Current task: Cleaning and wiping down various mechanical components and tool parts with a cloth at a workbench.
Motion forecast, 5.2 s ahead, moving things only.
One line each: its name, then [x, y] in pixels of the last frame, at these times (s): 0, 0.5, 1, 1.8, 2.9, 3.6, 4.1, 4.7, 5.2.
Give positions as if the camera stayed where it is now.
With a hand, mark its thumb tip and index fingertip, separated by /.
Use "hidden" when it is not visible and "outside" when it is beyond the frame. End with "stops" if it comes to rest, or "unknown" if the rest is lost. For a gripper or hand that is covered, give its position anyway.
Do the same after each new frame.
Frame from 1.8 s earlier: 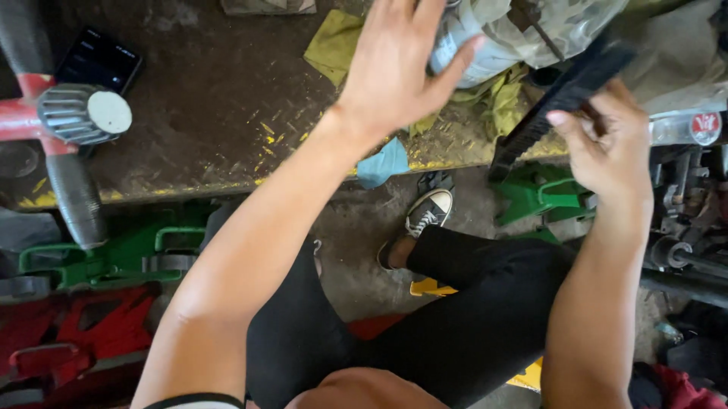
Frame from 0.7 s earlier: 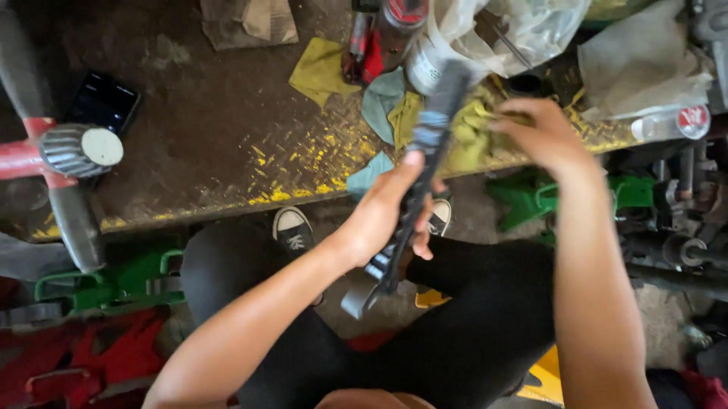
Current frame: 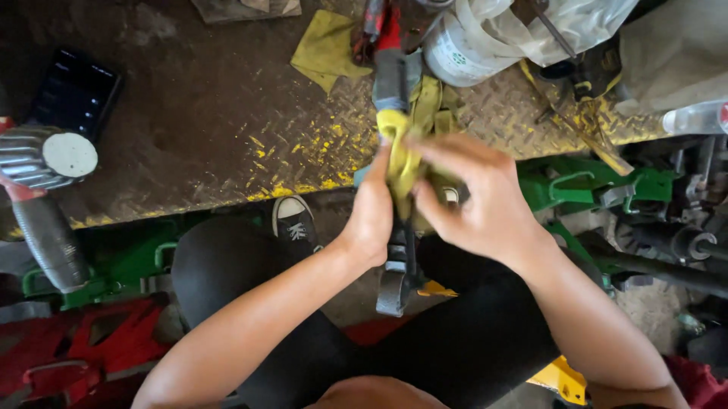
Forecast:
black toothed jack stand ratchet bar: [396, 187] [419, 211] [376, 182] [361, 141] [416, 120] [406, 135] stops
yellow wiping cloth: [400, 153] [439, 91] [396, 179] [377, 175] [397, 82] [381, 98] stops
left hand: [384, 148]/[420, 150] [408, 162]/[459, 195] [357, 139]/[403, 153] [342, 126]/[390, 139] [306, 161]/[283, 122] [123, 174]/[40, 165] [114, 179]/[35, 168] [105, 182]/[25, 176] [120, 180]/[43, 178]
right hand: [427, 181]/[412, 140] [441, 104]/[441, 80] [407, 198]/[400, 165] [347, 227]/[389, 177] [443, 54]/[450, 87] [433, 62]/[432, 87] unknown

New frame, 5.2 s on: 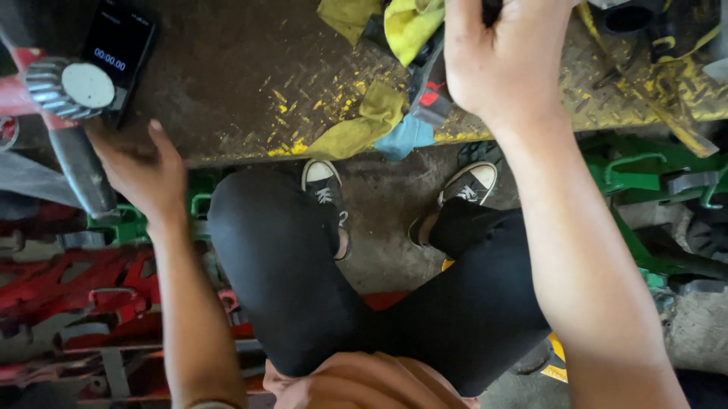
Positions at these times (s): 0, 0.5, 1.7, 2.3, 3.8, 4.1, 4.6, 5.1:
black toothed jack stand ratchet bar: [435, 82] hidden [309, 130] [229, 152] [313, 196] [353, 202] [284, 174] [272, 165]
yellow wiping cloth: [412, 27] hidden [347, 139] [378, 197] [348, 159] [380, 80] [277, 112] [436, 76]
left hand: [151, 124]/[81, 117] [454, 120]/outside [175, 94]/[276, 51] [118, 77]/[179, 87] [259, 72]/[334, 28] [326, 96]/[393, 86] [161, 66]/[271, 24] [121, 88]/[237, 36]

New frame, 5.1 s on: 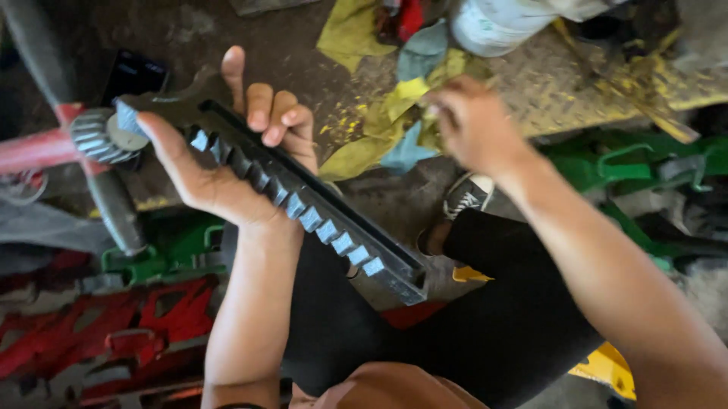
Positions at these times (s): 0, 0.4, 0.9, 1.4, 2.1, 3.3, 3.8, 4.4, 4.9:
black toothed jack stand ratchet bar: [279, 187] [291, 181] [300, 188] [376, 211] [372, 216] [364, 205] [269, 199] [389, 277] [382, 278]
yellow wiping cloth: [415, 100] [401, 114] [379, 107] [393, 99] [389, 148] [388, 154] [376, 157] [371, 157] [359, 175]
light blue rag: [407, 151] [407, 151] [395, 156] hidden hidden hidden hidden [382, 156] [371, 157]
olive-yellow rag: [362, 148] [362, 148] [367, 110] hidden hidden hidden hidden hidden hidden
left hand: [142, 129]/[244, 78] [164, 105]/[260, 69] [175, 104]/[262, 61] [344, 134]/[376, 101] [337, 140]/[378, 134] [341, 203]/[389, 91] [260, 265]/[226, 98] [420, 311]/[450, 291] [412, 346]/[449, 319]
right hand: [432, 118]/[420, 98] [420, 153]/[409, 142] [405, 148]/[399, 122] [376, 137]/[372, 102] [375, 143]/[386, 131] [383, 162]/[383, 150] [371, 143]/[383, 143] [374, 127]/[371, 140] [351, 153]/[385, 181]

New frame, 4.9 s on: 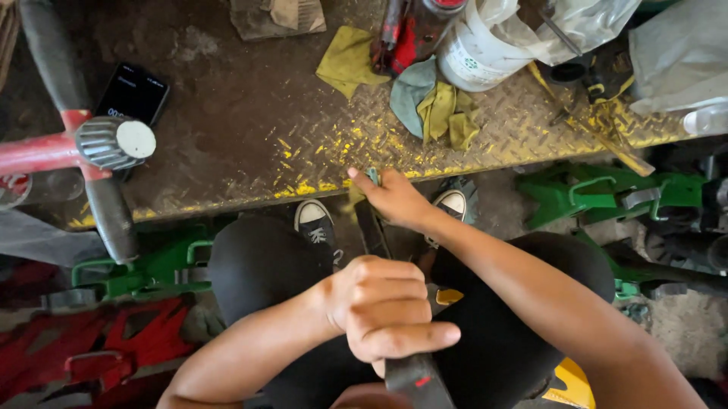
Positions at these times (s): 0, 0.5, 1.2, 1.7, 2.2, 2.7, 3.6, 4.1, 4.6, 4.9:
black toothed jack stand ratchet bar: [389, 290] [403, 263] [424, 147] [444, 123] [435, 106] [435, 119] [440, 121] [428, 73] [415, 82] [420, 72]
yellow wiping cloth: [361, 193] [381, 151] [467, 115] [493, 88] [470, 68] [486, 154] [483, 115] [462, 70] [461, 85] [452, 114]
light blue rag: [372, 176] [386, 181] [458, 163] [516, 143] [488, 154] [463, 165] [491, 117] [475, 109] [460, 102] [462, 118]
left hand: [416, 356]/[453, 330] [424, 323]/[417, 236] [440, 169]/[405, 103] [448, 155]/[430, 69] [452, 132]/[433, 33] [468, 139]/[431, 91] [434, 137]/[444, 80] [407, 76]/[413, 41] [417, 90]/[409, 45] [425, 82]/[408, 34]
right hand: [353, 172]/[385, 200] [399, 120]/[381, 133] [469, 122]/[465, 131] [593, 60]/[534, 132] [467, 77]/[470, 72] [483, 79]/[468, 118] [471, 79]/[469, 101] [439, 93]/[466, 45] [421, 132]/[456, 70] [422, 124]/[451, 80]

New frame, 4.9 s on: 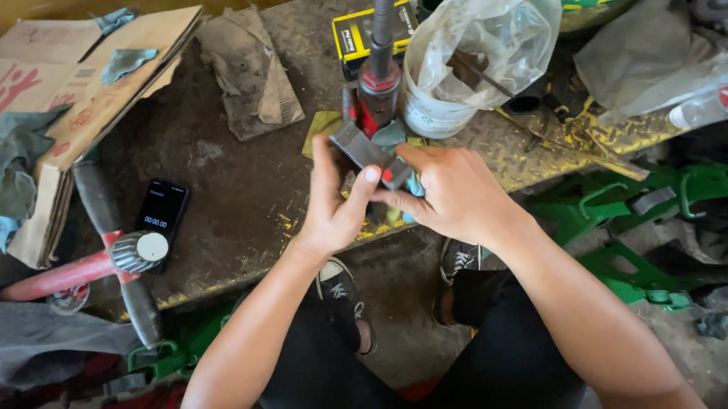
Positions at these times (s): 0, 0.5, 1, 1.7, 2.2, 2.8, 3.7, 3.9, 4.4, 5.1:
black toothed jack stand ratchet bar: [370, 159] [362, 169] [344, 160] [355, 177] [362, 170] [361, 175] [345, 169] [349, 173] [338, 169] [383, 199]
yellow wiping cloth: [404, 187] [385, 128] [382, 190] [393, 182] [399, 190] [395, 193] [393, 172] [389, 177] [371, 191] [403, 212]
light blue rag: [413, 189] [411, 134] [384, 161] [396, 172] hidden hidden hidden hidden hidden hidden
left hand: [373, 168]/[354, 131] [389, 170]/[364, 154] [366, 151]/[345, 152] [380, 170]/[356, 161] [389, 174]/[363, 163] [389, 174]/[365, 162] [365, 160]/[344, 159] [368, 162]/[345, 163] [328, 163]/[337, 158] [388, 200]/[386, 178]
right hand: [379, 202]/[397, 159] [404, 145]/[391, 120] [408, 160]/[378, 135] [389, 157]/[374, 129] [388, 168]/[374, 166] [405, 179]/[382, 140] [399, 189]/[390, 166] [398, 185]/[388, 174] [378, 193]/[372, 156] [387, 183]/[376, 187]

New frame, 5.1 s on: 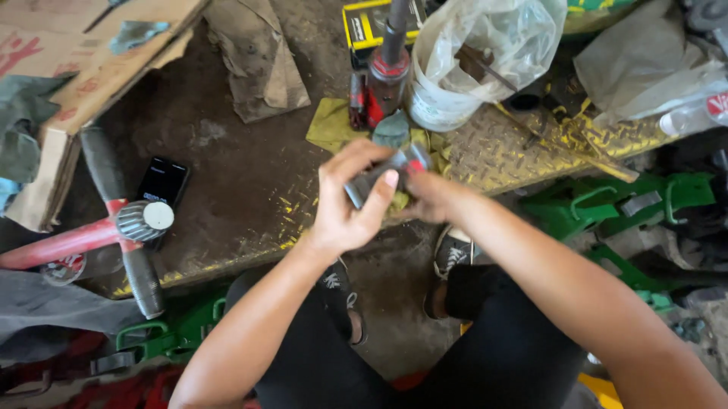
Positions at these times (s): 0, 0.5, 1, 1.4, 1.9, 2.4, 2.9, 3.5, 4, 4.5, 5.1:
black toothed jack stand ratchet bar: [384, 176] [394, 186] [394, 170] [357, 167] [356, 186] [370, 167] [377, 193] [360, 183] [369, 198] [335, 178] [374, 203]
yellow wiping cloth: [398, 199] [407, 179] [401, 180] [362, 202] [344, 141] [352, 219] [371, 129] [342, 256] [375, 139] [327, 228] [372, 128]
light blue rag: hidden [403, 110] [409, 106] [359, 209] [331, 149] [352, 141] [373, 133] [335, 295] [378, 120] [346, 225] [401, 133]
left hand: [390, 177]/[388, 156] [297, 147]/[335, 131] [374, 172]/[405, 181] [336, 174]/[372, 184] [337, 173]/[361, 199] [350, 168]/[400, 181] [362, 175]/[393, 192] [346, 178]/[373, 174] [352, 180]/[374, 195] [298, 175]/[351, 165] [333, 179]/[387, 205]
right hand: [384, 169]/[373, 174] [394, 175]/[391, 161] [397, 162]/[398, 141] [370, 239]/[363, 195] [344, 154]/[339, 135] [323, 291]/[334, 282] [366, 144]/[375, 105] [337, 302]/[329, 275] [366, 110]/[382, 103] [341, 249]/[328, 237] [376, 135]/[371, 120]

